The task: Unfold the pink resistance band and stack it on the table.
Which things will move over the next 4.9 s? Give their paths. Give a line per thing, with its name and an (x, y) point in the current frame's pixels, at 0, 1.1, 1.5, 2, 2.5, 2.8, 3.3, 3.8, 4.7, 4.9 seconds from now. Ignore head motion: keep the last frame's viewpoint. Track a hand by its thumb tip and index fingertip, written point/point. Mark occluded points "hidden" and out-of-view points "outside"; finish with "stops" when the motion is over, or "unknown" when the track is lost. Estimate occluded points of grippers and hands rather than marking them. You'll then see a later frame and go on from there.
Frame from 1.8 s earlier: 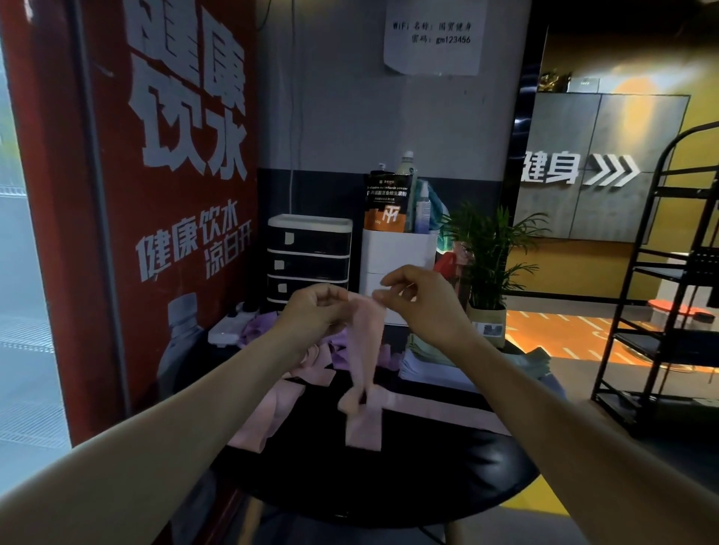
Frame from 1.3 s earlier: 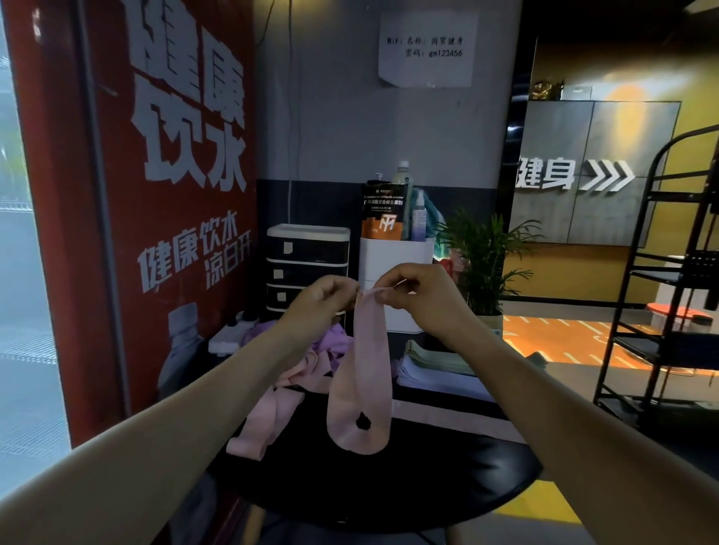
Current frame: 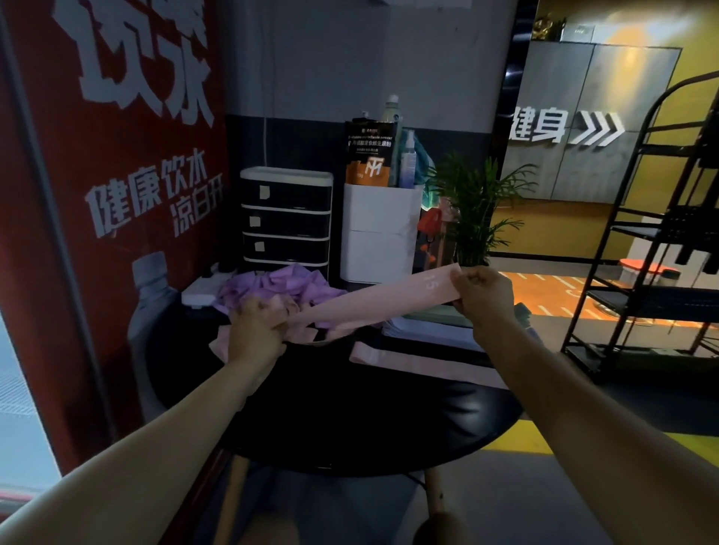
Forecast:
pink resistance band: (373, 303) (390, 390) (390, 393) (424, 350) (443, 362) (441, 366) (442, 366) (438, 363) (441, 367) (435, 366)
left hand: (280, 320)/(276, 309) (297, 390)/(304, 373) (297, 388)/(273, 364) (343, 323)/(337, 319) (366, 338)/(357, 337) (367, 351)/(356, 343) (366, 342)/(360, 339) (360, 343)/(362, 326) (328, 342)/(332, 328) (285, 347)/(290, 337)
right hand: (453, 269)/(451, 274) (471, 363)/(471, 378) (468, 377)/(469, 386) (510, 348)/(512, 363) (522, 361)/(526, 373) (524, 366)/(528, 376) (524, 368)/(529, 375) (419, 362)/(421, 350) (394, 364)/(394, 353) (333, 361)/(335, 348)

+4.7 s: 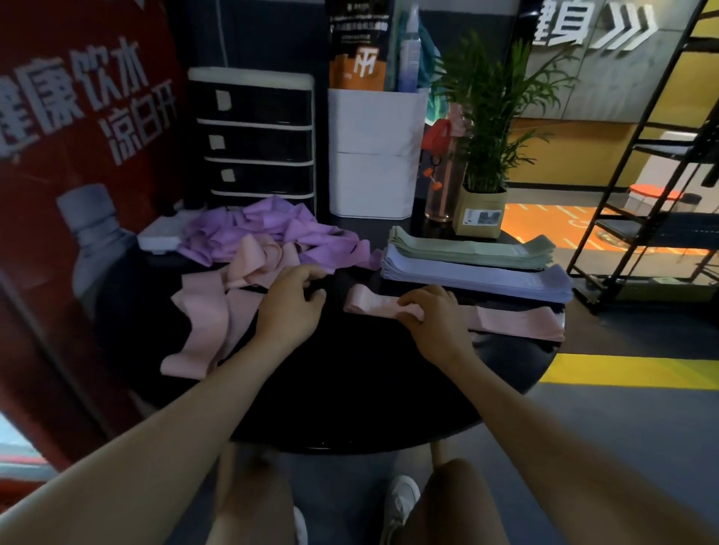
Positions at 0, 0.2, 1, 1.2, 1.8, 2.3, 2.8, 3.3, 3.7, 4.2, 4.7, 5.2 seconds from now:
pink resistance band: (458, 318) (440, 355) stops
pink resistance band: (210, 320) (210, 320) (205, 311) (196, 312) (171, 272) (210, 276) (241, 273) (246, 296) (243, 329) (250, 329) (256, 327) (257, 307)
left hand: (320, 290)/(324, 274) (266, 298)/(272, 286) (202, 337)/(205, 328) (176, 298)/(180, 305) (139, 169)/(172, 171) (179, 202)/(190, 217) (138, 188)/(148, 195) (174, 249)/(165, 218) (171, 287)/(170, 281) (173, 295)/(171, 292) (213, 296)/(214, 293) (155, 248)/(162, 249)
right hand: (400, 313)/(399, 300) (326, 313)/(328, 298) (230, 323)/(233, 319) (222, 312)/(222, 300) (191, 230)/(181, 226) (291, 168)/(275, 174) (313, 195)/(294, 200) (294, 303)/(286, 275) (308, 322)/(305, 308) (338, 305)/(330, 285) (315, 324)/(313, 322) (359, 241)/(351, 250)

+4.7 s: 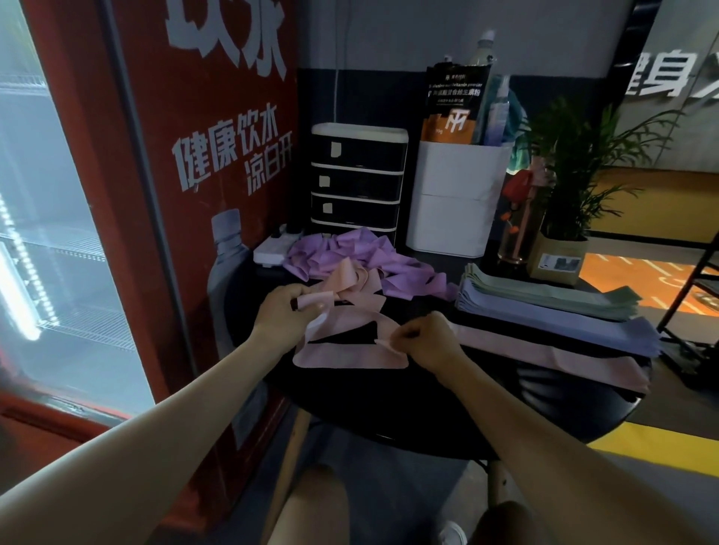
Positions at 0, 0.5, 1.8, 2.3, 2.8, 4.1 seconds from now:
pink resistance band: (348, 335) (356, 317) (530, 346) (528, 349) (520, 348) (452, 331)
left hand: (319, 304)/(319, 302) (284, 262)/(288, 263) (439, 297)/(434, 302) (438, 313)/(432, 313) (433, 318)/(428, 306) (395, 299)/(393, 288)
right hand: (395, 340)/(393, 339) (444, 272)/(437, 278) (652, 346)/(652, 377) (647, 362)/(647, 378) (625, 352)/(635, 343) (446, 318)/(448, 299)

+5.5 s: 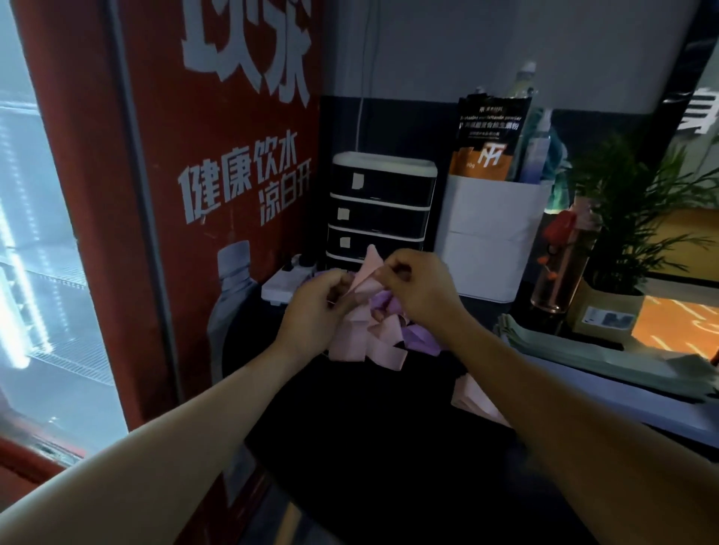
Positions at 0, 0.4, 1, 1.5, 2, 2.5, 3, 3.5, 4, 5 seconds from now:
pink resistance band: (362, 309) (354, 303) (359, 323) (352, 360) (341, 401) (347, 426) (352, 425) (462, 410) (567, 418) (579, 437)
left hand: (363, 293)/(359, 297) (326, 257)/(335, 281) (318, 268)/(323, 291) (293, 261)/(296, 279) (289, 333)/(286, 336) (306, 390)/(301, 381) (284, 370)/(287, 364) (369, 336)/(357, 341) (435, 358)/(449, 357) (473, 385)/(463, 372)
right hand: (377, 269)/(380, 279) (408, 264)/(411, 274) (419, 269)/(425, 280) (402, 374)/(417, 374) (409, 407)/(406, 399) (425, 423)/(441, 409) (439, 433)/(444, 416) (581, 431)/(580, 438) (714, 454)/(717, 453) outside

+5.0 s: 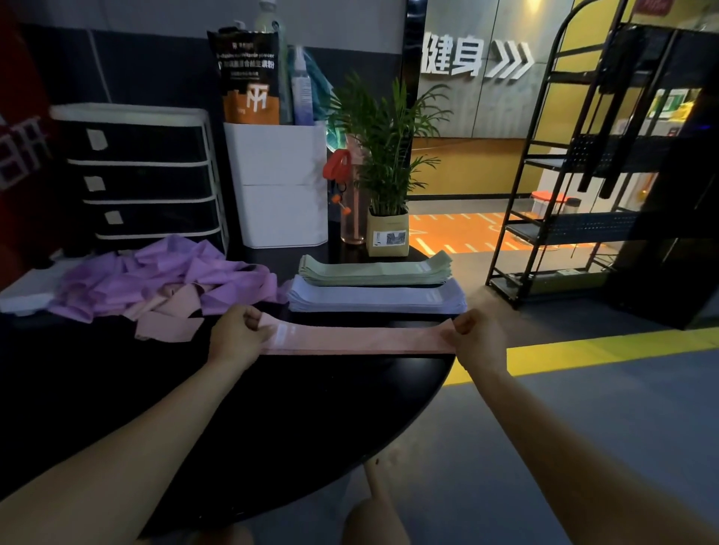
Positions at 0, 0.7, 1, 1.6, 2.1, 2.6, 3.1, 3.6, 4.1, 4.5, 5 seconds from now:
pink resistance band: (357, 339) (351, 340) (349, 340) (353, 339) (288, 336) stops
pink resistance band: (169, 316) (169, 316) (169, 316) (169, 316) (169, 316) (159, 307) (128, 288) (134, 228) (138, 237) (92, 298) (68, 297)
pink resistance band: hidden hidden hidden hidden hidden hidden hidden hidden (126, 308) (84, 358) (45, 374)
left hand: (269, 327)/(259, 319) (264, 330)/(260, 311) (257, 326)/(260, 309) (259, 322)/(256, 309) (138, 327)/(145, 314) (106, 338)/(113, 321) (151, 303)/(136, 275) (141, 210)/(127, 192) (100, 247)/(106, 250) (38, 222)/(53, 220) (43, 206)/(59, 210)
right hand: (449, 329)/(453, 329) (351, 343)/(358, 317) (348, 345)/(354, 317) (341, 341)/(344, 319) (202, 318)/(202, 299) (147, 333)/(159, 319) (140, 278)/(134, 288) (132, 191)/(128, 197) (152, 150)/(150, 155) (163, 237)/(155, 234) (88, 285)/(78, 281)

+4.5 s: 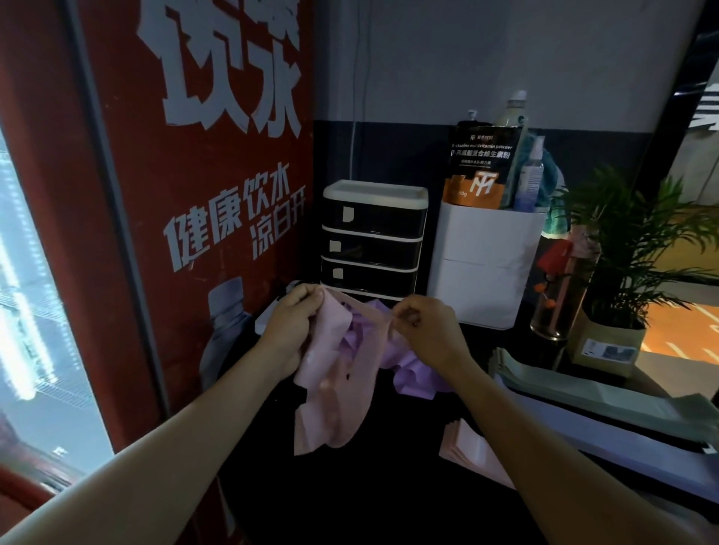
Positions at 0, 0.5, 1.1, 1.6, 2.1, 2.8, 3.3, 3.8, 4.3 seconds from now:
pink resistance band: (337, 365) (327, 364) (357, 334) (391, 342) (387, 355) (364, 351) (375, 349) (406, 323) (478, 334)
pink resistance band: (320, 416) (298, 425) (309, 367) (336, 388) stops
left hand: (319, 295)/(331, 298) (325, 283)/(336, 289) (298, 312)/(302, 318) (340, 286)/(336, 312) (360, 286)/(374, 298) (363, 276)/(372, 252) (376, 263)/(377, 254) (393, 239)/(397, 223) (425, 265)/(424, 255)
right hand: (396, 321)/(391, 316) (344, 360)/(338, 354) (391, 262)/(384, 265) (394, 265)/(384, 260) (402, 291)/(384, 280) (382, 267)/(381, 271) (394, 256)/(392, 263) (398, 340)/(401, 321) (542, 396)/(557, 411)

